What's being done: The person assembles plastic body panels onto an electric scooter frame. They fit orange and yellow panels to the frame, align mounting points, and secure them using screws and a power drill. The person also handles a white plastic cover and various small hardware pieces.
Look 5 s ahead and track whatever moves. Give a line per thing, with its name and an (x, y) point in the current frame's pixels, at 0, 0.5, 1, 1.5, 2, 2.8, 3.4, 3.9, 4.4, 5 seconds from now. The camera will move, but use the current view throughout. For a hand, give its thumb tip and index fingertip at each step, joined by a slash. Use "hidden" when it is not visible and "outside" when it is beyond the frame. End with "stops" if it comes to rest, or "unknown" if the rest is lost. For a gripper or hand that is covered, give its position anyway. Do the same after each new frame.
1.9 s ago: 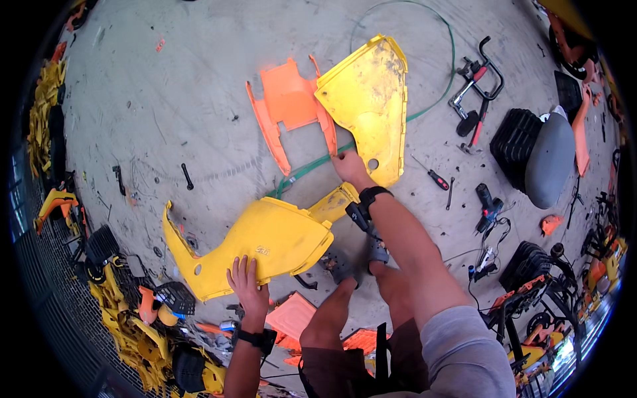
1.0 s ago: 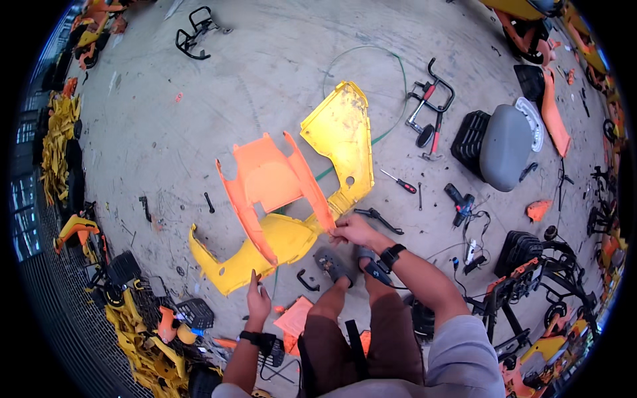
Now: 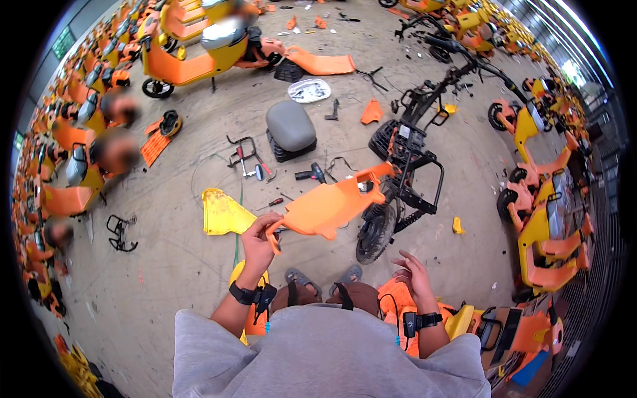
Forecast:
orange two-pronged inner fender panel: (328, 206) (425, 197) (407, 193) (408, 241) (460, 216) (485, 231) (459, 207) (432, 217) (420, 219) (417, 223)
left hand: (282, 233)/(281, 221) (389, 236)/(393, 216) (395, 231)/(389, 211) (379, 191)/(394, 210) (434, 201)/(437, 200) (312, 276)/(308, 276) (392, 190)/(384, 187) (395, 179)/(393, 186) stops
right hand: (408, 260)/(401, 252) (422, 282)/(406, 273) (414, 244)/(405, 241) (442, 275)/(441, 280) (482, 242)/(468, 239) (494, 252)/(490, 253) (479, 198)/(477, 203) (445, 207)/(448, 211) (431, 208)/(432, 216) (430, 216)/(428, 222)

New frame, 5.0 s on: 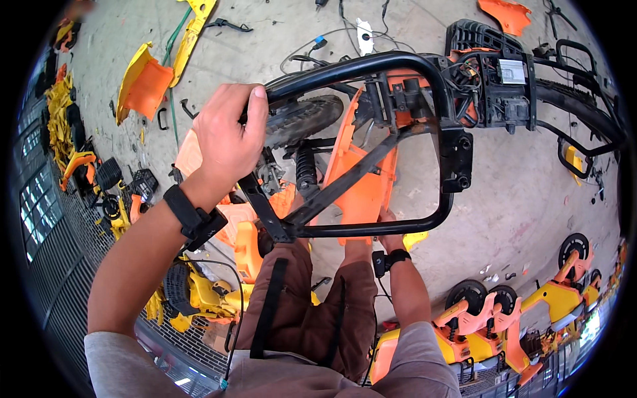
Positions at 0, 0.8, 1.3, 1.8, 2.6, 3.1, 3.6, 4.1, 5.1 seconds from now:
orange two-pronged inner fender panel: (362, 181) (367, 179) (357, 167) (363, 175) (348, 148) (350, 148) (345, 149) (345, 139) (343, 135)
left hand: (262, 89)/(260, 96) (258, 87)/(252, 90) (261, 91)/(261, 92) (262, 91)/(261, 92) (238, 95)/(243, 82) (315, 204)/(302, 166) (263, 178)/(270, 162) (302, 166)/(300, 140) (290, 157)/(295, 134)
right hand: (383, 200)/(373, 201) (389, 192)/(380, 194) (385, 184)/(381, 193) (385, 194)/(376, 200) (366, 174)/(357, 172) (364, 180)/(355, 177) (358, 184)/(356, 178) (360, 184)/(352, 178) (362, 181)/(352, 184)

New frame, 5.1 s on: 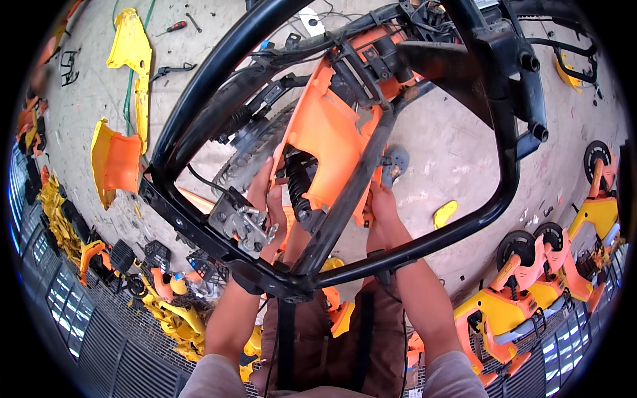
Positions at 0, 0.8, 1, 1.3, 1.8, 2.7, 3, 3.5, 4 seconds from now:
orange two-pronged inner fender panel: (328, 134) (324, 136) (320, 138) (313, 134) (310, 130) (297, 129) (294, 133) (295, 133) (291, 129)
left hand: (274, 185)/(270, 156) (253, 179)/(256, 156) (245, 172)/(250, 149) (230, 152)/(244, 143) (231, 142)/(250, 147) (273, 144)/(275, 163) (273, 154)/(277, 154) (267, 158)/(269, 148) (265, 158)/(273, 154)
right hand: (371, 178)/(361, 185) (372, 181)/(365, 181) (365, 180)/(355, 183) (361, 179)/(356, 175) (370, 181)/(359, 179) (321, 200)/(326, 207) (321, 218)/(320, 212) (317, 228)/(316, 220) (349, 227)/(344, 217)

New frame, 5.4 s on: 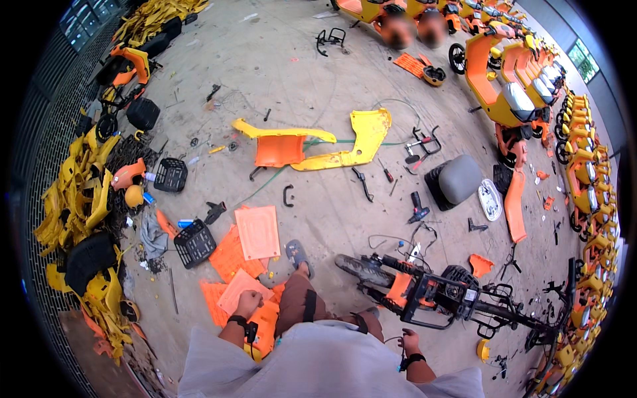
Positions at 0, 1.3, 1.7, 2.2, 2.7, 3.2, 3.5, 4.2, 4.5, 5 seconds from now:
yellow side fairing with attached orange cover: (281, 141) (281, 141) (281, 141) (295, 139) (288, 93) (354, 103) (362, 100) (336, 98) (324, 126) (280, 127)
left hand: (257, 295)/(259, 297) (255, 162)/(256, 164) (291, 143)/(294, 151) (305, 133)/(307, 136) (262, 73)/(265, 73) (316, 44)/(319, 45) (326, 37)/(336, 41) (346, 93)/(347, 95) (319, 88)/(321, 94) (273, 97)/(276, 102)
right hand: (403, 337)/(401, 329) (399, 211)/(397, 210) (403, 226)/(401, 226) (361, 247)/(360, 248) (365, 217)/(364, 217) (373, 134)/(378, 139) (376, 142)/(380, 136) (350, 93)/(353, 97) (402, 160)/(399, 160) (389, 262)/(386, 265)

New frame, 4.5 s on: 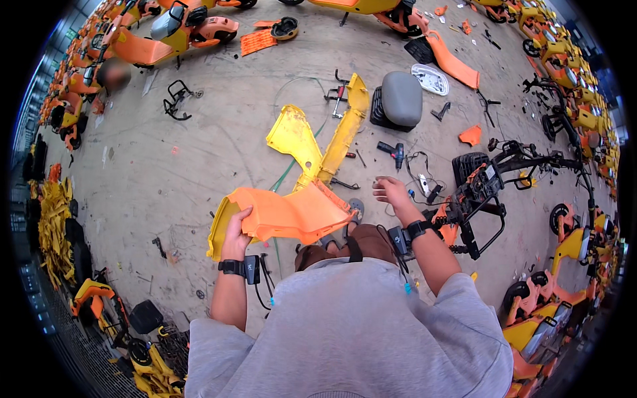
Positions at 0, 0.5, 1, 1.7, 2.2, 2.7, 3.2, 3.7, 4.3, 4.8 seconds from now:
yellow side fairing with attached orange cover: (286, 214) (250, 238) (242, 263) (254, 211) (257, 200) (255, 192) (261, 182) (266, 180) (261, 183) (259, 179)
left hand: (250, 207)/(254, 202) (222, 240)/(228, 236) (217, 279)/(224, 272) (190, 235)/(193, 226) (199, 230)/(204, 220) (195, 224)/(194, 212) (190, 216)/(190, 210) (206, 203)/(206, 192) (202, 205)/(202, 191) (194, 202)/(198, 189)
right hand: (379, 181)/(374, 178) (432, 237)/(430, 238) (419, 207)/(417, 208) (290, 186)/(283, 194) (294, 186)/(289, 191) (300, 186)/(294, 189) (302, 189)/(296, 191) (310, 183)/(302, 185) (311, 184)/(305, 190) (327, 185)/(318, 184)

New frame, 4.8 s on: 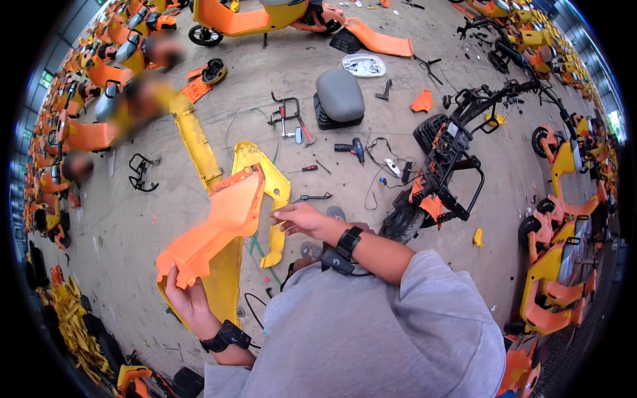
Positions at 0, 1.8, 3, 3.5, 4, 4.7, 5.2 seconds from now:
yellow side fairing with attached orange cover: (219, 227) (540, 8) hidden hidden hidden (460, 120) (469, 134)
left hand: (172, 265)/(172, 253) (536, 3)/outside unknown
right hand: (282, 210)/(276, 212) (428, 214)/(422, 212) (400, 134)/(404, 134) (398, 134)/(398, 134) (399, 126)/(399, 128) (379, 134)/(383, 136) (381, 135)/(385, 143)

